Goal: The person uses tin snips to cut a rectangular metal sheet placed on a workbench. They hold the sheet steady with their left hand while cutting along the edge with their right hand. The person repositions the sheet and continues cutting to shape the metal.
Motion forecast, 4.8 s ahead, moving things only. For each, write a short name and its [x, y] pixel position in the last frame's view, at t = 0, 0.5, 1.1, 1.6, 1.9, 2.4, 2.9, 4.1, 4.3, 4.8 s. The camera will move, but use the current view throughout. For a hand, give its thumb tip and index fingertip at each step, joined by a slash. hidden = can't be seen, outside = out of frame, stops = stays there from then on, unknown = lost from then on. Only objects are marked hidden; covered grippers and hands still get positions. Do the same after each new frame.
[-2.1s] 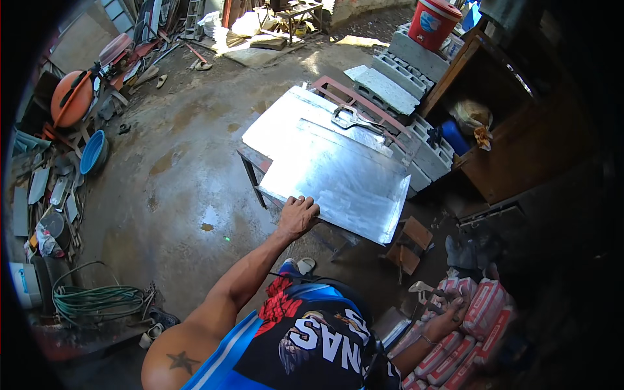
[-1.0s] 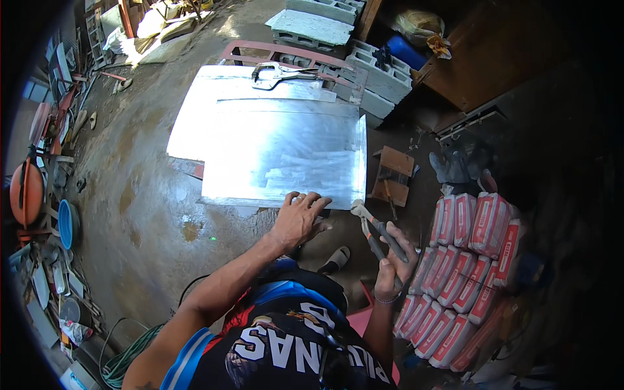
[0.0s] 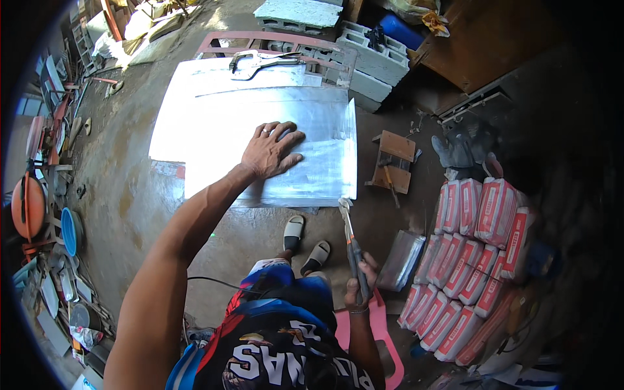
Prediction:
shiny rectangular metal sheet: [273, 148] [273, 147] [273, 142] [276, 142] [291, 143] [287, 152] [276, 156] stops
long gray-handled snips (pliers): [353, 244] [352, 236] [360, 228] [365, 226] [391, 208] [400, 175] [406, 170] [394, 191] [395, 189] [390, 191]
left hand: [300, 156]/[300, 133] [302, 158]/[299, 130] [302, 158]/[302, 128] [257, 110]/[239, 92] [250, 121]/[236, 102] [237, 141]/[220, 121] [301, 153]/[289, 125] [294, 149]/[284, 127] stops
right hand: [352, 284]/[364, 263] [355, 271]/[357, 257] [363, 258]/[365, 242] [372, 264]/[374, 243] [424, 236]/[416, 220] [444, 180]/[430, 183] [444, 173]/[435, 177] [415, 224]/[415, 202] [419, 227]/[414, 201] [413, 234]/[406, 205]

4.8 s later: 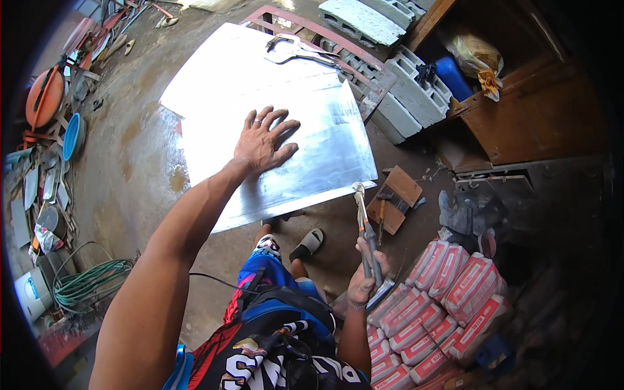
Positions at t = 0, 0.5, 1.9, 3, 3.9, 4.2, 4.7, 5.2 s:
long gray-handled snips (pliers): [367, 230] [364, 232] [362, 230] [371, 227] [370, 226] [371, 220] [381, 211] [379, 219]
left hand: [295, 147]/[294, 123] [293, 146]/[294, 123] [317, 175]/[319, 135] [317, 165]/[320, 133] [316, 166]/[320, 135] [316, 170]/[319, 137] [318, 171]/[318, 136] [319, 159]/[321, 129]
right hand: [370, 282]/[377, 251] [363, 280]/[368, 255] [359, 266]/[363, 251] [371, 266]/[382, 244] [379, 263]/[385, 244] [387, 257]/[383, 244] [402, 235]/[394, 224] [408, 262]/[403, 242]

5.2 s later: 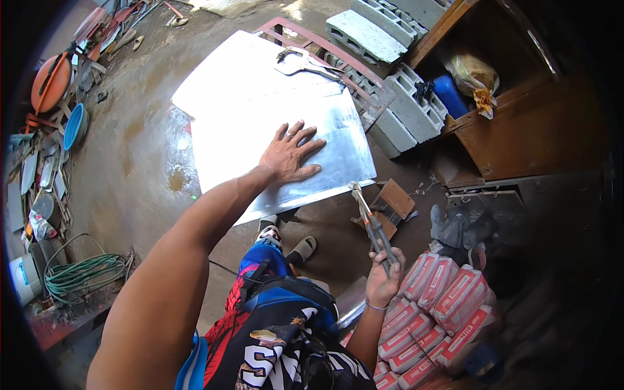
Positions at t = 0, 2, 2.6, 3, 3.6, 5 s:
long gray-handled snips (pliers): [372, 224] [364, 223] [366, 224] [358, 224] [361, 223] [385, 196]
left hand: [319, 167]/[322, 139] [326, 182]/[333, 150] [326, 173]/[331, 145] [325, 171]/[330, 145] [327, 176]/[333, 147] [246, 144]/[229, 123]
right hand: [398, 265]/[394, 247] [372, 237]/[370, 224] [366, 241]/[371, 235] [361, 246]/[364, 243] [366, 238]/[364, 244] [393, 219]/[388, 208]

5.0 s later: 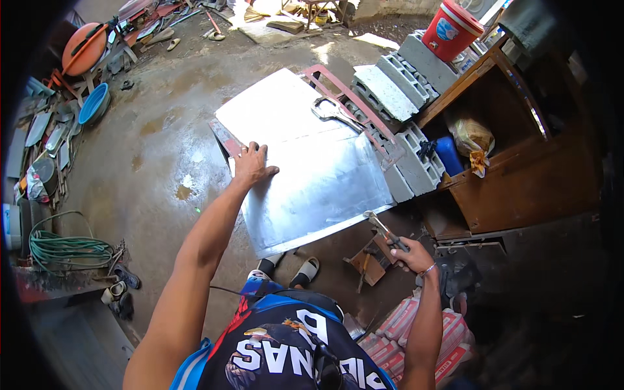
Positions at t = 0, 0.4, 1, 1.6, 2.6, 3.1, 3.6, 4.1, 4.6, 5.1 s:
shiny rectangular metal sheet: [312, 190] [310, 197] [300, 197] [302, 187] stops
long gray-handled snips (pliers): [388, 234] [388, 242] [381, 182] [383, 159] [390, 175] [388, 173] [388, 173] [387, 172] [388, 180] [384, 180]
left hand: [277, 171]/[264, 148] [267, 191]/[253, 168] [250, 210]/[228, 199] [273, 205]/[251, 188] [320, 170]/[316, 148] [318, 168]/[313, 146] [321, 182]/[322, 154] unknown
right hand: [393, 253]/[389, 244] [395, 262]/[390, 252] [390, 187]/[405, 186] [401, 153]/[410, 159] [425, 168]/[420, 171] [421, 162]/[426, 169] [414, 164]/[413, 173] [412, 164]/[412, 172] [411, 177]/[417, 183] [412, 181]/[421, 181]

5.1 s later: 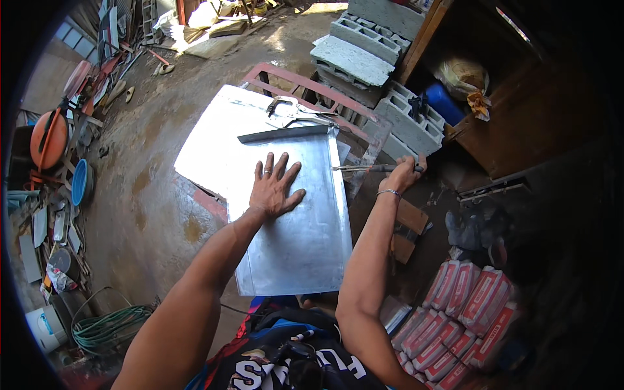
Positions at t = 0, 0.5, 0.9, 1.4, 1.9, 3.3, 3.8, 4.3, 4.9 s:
long gray-handled snips (pliers): [376, 168] [377, 173] [378, 174] [379, 172] [379, 175] [379, 175] [383, 182] stops
right hand: [410, 159]/[420, 155] [414, 159]/[430, 155] [424, 156]/[431, 160] [415, 153]/[418, 161] [414, 156]/[419, 163] [417, 153]/[420, 157] [418, 165]/[425, 163] [420, 178]/[434, 172] [422, 171]/[441, 164]

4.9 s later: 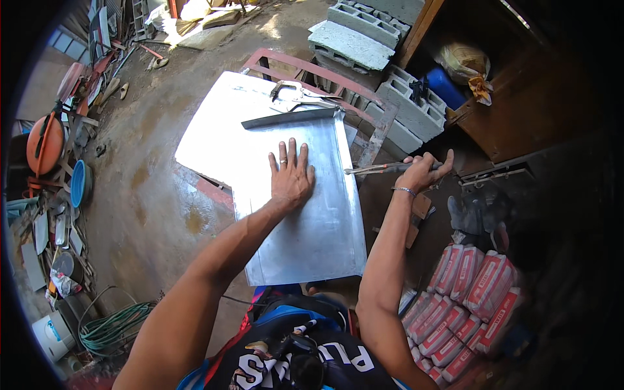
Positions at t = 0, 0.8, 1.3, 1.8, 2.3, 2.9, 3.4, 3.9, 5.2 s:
long gray-handled snips (pliers): [390, 168] [390, 170] [394, 178] [391, 174] [391, 176] [393, 187] [394, 186] [389, 187] [394, 197]
right hand: [431, 156]/[450, 150] [426, 156]/[420, 147] [427, 168]/[432, 157] [433, 157]/[427, 146] [428, 157]/[421, 148] [436, 173]/[438, 163] [440, 170]/[436, 160] [436, 172]/[429, 162] [436, 184]/[433, 177]

